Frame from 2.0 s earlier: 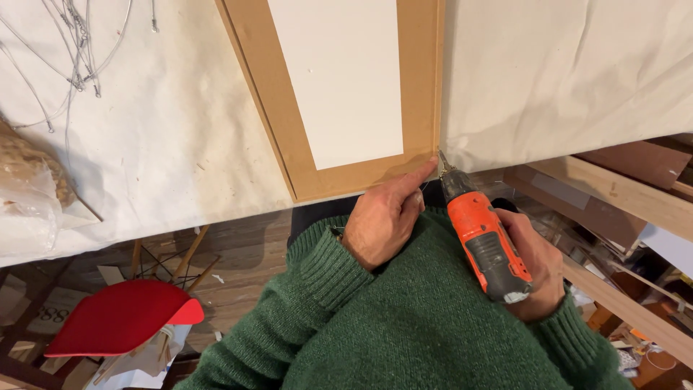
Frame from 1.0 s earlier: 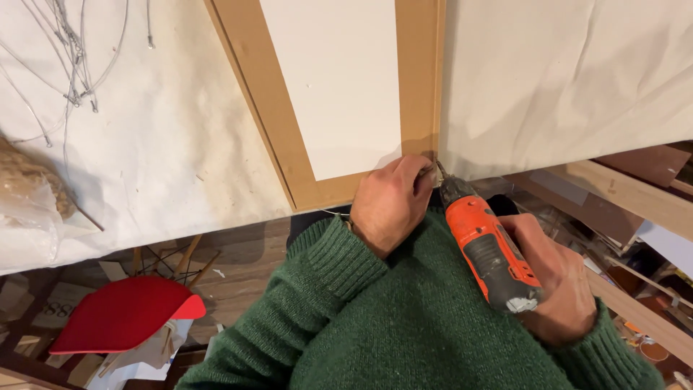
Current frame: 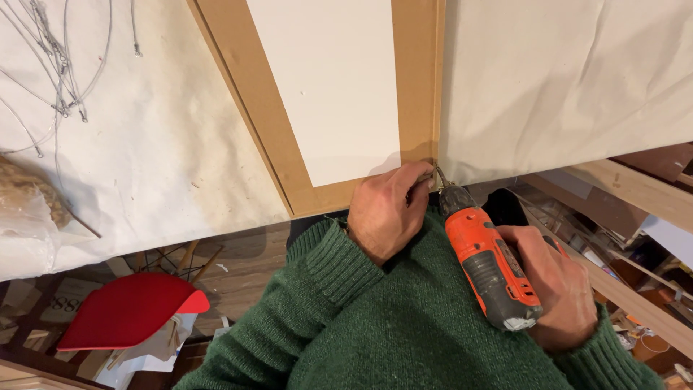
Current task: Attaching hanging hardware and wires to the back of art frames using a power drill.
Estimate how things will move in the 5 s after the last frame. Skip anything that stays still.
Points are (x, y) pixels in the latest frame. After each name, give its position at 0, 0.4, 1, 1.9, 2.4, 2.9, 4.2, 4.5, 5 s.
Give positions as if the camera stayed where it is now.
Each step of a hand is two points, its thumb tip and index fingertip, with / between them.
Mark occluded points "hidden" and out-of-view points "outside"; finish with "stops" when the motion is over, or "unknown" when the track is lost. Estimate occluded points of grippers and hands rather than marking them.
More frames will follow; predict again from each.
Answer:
orange and black cordless drill: (484, 258) (491, 255) (499, 250) (488, 257) (487, 261) (512, 258) (581, 244) (568, 257) (635, 290)
thin metal hanging wire: hidden hidden hidden hidden (427, 175) (390, 214) (293, 196) stops
left hand: (426, 183)/(427, 168) (425, 185)/(426, 169) (428, 185)/(423, 176) (428, 185)/(423, 176) (402, 202)/(401, 200) (359, 235)/(360, 227) (448, 230)/(443, 206) (488, 221)/(478, 208) (473, 202)/(478, 193)
right hand: (497, 271)/(499, 230) (502, 269)/(501, 228) (503, 268)/(513, 228) (498, 270)/(511, 231) (496, 270)/(510, 235) (520, 273)/(529, 230) (533, 252)/(551, 220) (545, 262)/(581, 221) (589, 288)/(632, 245)

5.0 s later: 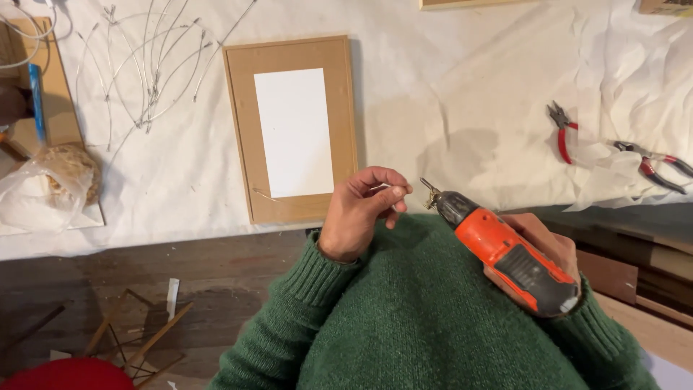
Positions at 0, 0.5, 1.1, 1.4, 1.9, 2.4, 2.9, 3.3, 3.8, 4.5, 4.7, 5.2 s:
orange and black cordless drill: (509, 255) (506, 266) (476, 264) (438, 251) (414, 231) (414, 231) (416, 234) (411, 233) (406, 240) (398, 241) (398, 243) (381, 242)
thin metal hanging wire: (284, 202) (284, 202) (284, 202) (352, 212) (345, 210) (343, 208) hidden hidden hidden (333, 200) (339, 197) (355, 184)
left hand: (399, 188)/(402, 185) (403, 198)/(395, 165) (339, 221)/(332, 208) (322, 210)/(332, 209) (341, 215)/(345, 212) (343, 217)/(346, 212) (343, 217)/(345, 214) (343, 222)/(345, 216) (348, 229)/(346, 215) (311, 195)/(310, 200) (311, 199)/(312, 204) (319, 208)/(317, 216)
right hand: (486, 262)/(497, 220) (498, 261)/(498, 231) (470, 281)/(461, 242) (433, 273)/(421, 235) (408, 247)/(400, 215) (408, 247)/(399, 215) (411, 254)/(402, 219) (405, 249)/(397, 217) (404, 261)/(396, 223) (394, 261)/(388, 224) (394, 262)/(388, 223) (378, 260)/(377, 221)

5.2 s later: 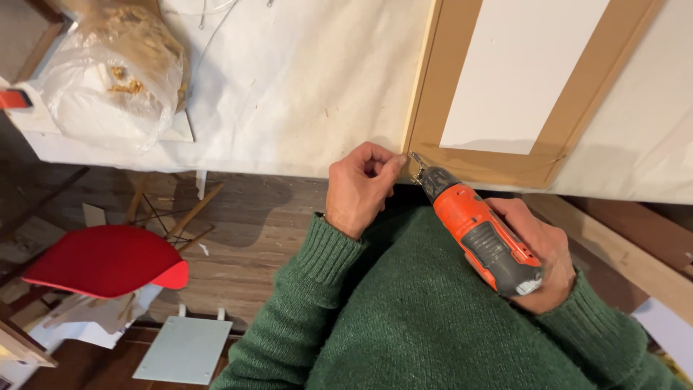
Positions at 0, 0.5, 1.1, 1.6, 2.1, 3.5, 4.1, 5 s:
orange and black cordless drill: (482, 233) (465, 245) (452, 245) (447, 246) (439, 243) (436, 248) (436, 275) (434, 247)
thin metal hanging wire: (485, 154) (487, 155) (487, 160) (488, 163) (485, 161) (484, 173) (484, 176) (477, 171)
left hand: (401, 160)/(394, 168) (402, 160)/(395, 163) (403, 157)/(396, 149) (399, 154)/(394, 148) (398, 153)/(393, 148) (401, 161)/(393, 140) (398, 161)/(391, 138) (400, 167)/(389, 150)
right hand: (470, 251)/(485, 205) (460, 263)/(472, 217) (445, 265)/(464, 220) (442, 259)/(461, 219) (437, 259)/(455, 219) (432, 267)/(455, 231) (444, 291)/(459, 256) (439, 269)/(459, 227)

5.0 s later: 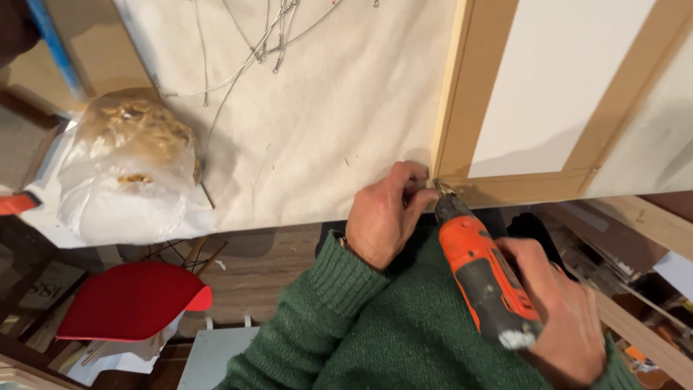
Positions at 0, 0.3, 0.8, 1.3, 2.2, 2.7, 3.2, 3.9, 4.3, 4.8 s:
orange and black cordless drill: (484, 271) (580, 285) outside outside stops
wooden frame with white figure on black: (554, 85) (554, 85) (554, 85) (554, 85) (554, 85) (554, 85) (544, 61) (540, 61) (544, 80) (550, 92)
thin metal hanging wire: (518, 182) (518, 182) (518, 182) (518, 182) (594, 180) (545, 187) (524, 167) stops
left hand: (433, 192)/(417, 175) (436, 195)/(418, 173) (446, 215)/(453, 181) (446, 212)/(448, 169) (455, 212)/(460, 177) (450, 200)/(427, 171) (470, 175)/(443, 171) (387, 164)/(394, 155) (450, 159)/(437, 129) (427, 164)/(445, 117)
right hand: (491, 290)/(504, 244) (577, 302)/(593, 247) outside (630, 199)/(626, 169) (484, 207)/(480, 180) (663, 150)/(667, 129) (581, 150)/(605, 137) (684, 126)/(632, 114) (589, 140)/(598, 107) (603, 123)/(631, 64)

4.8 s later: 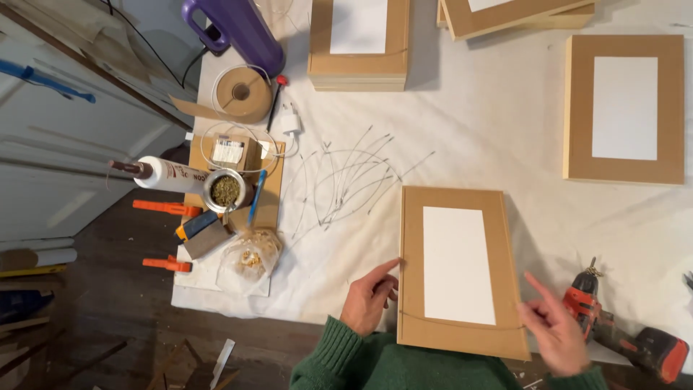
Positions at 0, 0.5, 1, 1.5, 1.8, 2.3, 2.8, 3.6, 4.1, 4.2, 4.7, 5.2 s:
wooden frame with white figure on black: (458, 266) (480, 191) (408, 18) outside outside outside (542, 31) stops
wooden frame with pink artwork: (625, 108) (625, 108) (625, 108) (625, 108) (625, 108) (625, 108) (625, 108) (625, 108) (561, 158) (547, 164) (486, 213) (468, 215)
left hand: (388, 285)/(398, 261) (399, 196)/(406, 175) (346, 61)/(348, 44) outside outside outside outside (524, 169)/(516, 156) (528, 170)/(522, 163) (514, 179)/(508, 162) (440, 244)/(444, 225) (421, 254)/(419, 219)
right hand: (520, 310)/(526, 277) (561, 229)/(548, 199) (465, 77)/(471, 61) outside outside outside (425, 8)/(430, 6) (655, 178)/(658, 174) (644, 187)/(640, 180) (629, 200)/(630, 185) (574, 251)/(561, 238) (542, 249)/(531, 239)

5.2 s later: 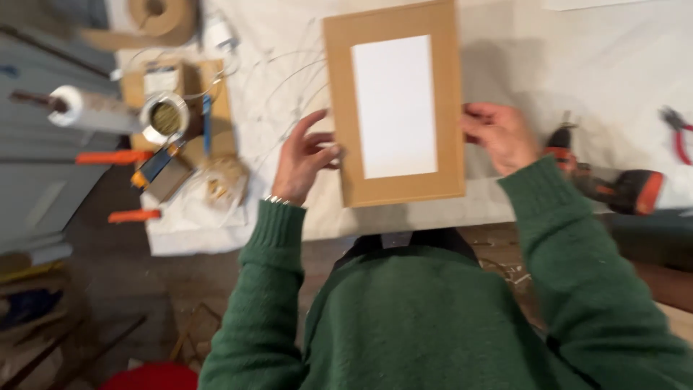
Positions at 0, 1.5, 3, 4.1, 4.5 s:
wooden frame with pink artwork: (395, 106) (442, 117) (399, 138) (358, 171) (417, 133)
left hand: (335, 149)/(327, 113) (377, 105)/(380, 106) (333, 137)/(343, 128) (364, 220)/(394, 216) (342, 177)/(353, 189)
right hand: (464, 118)/(455, 112) (492, 102)/(480, 103) (467, 116)/(449, 113) (348, 134)/(347, 127) (486, 104)/(470, 96)

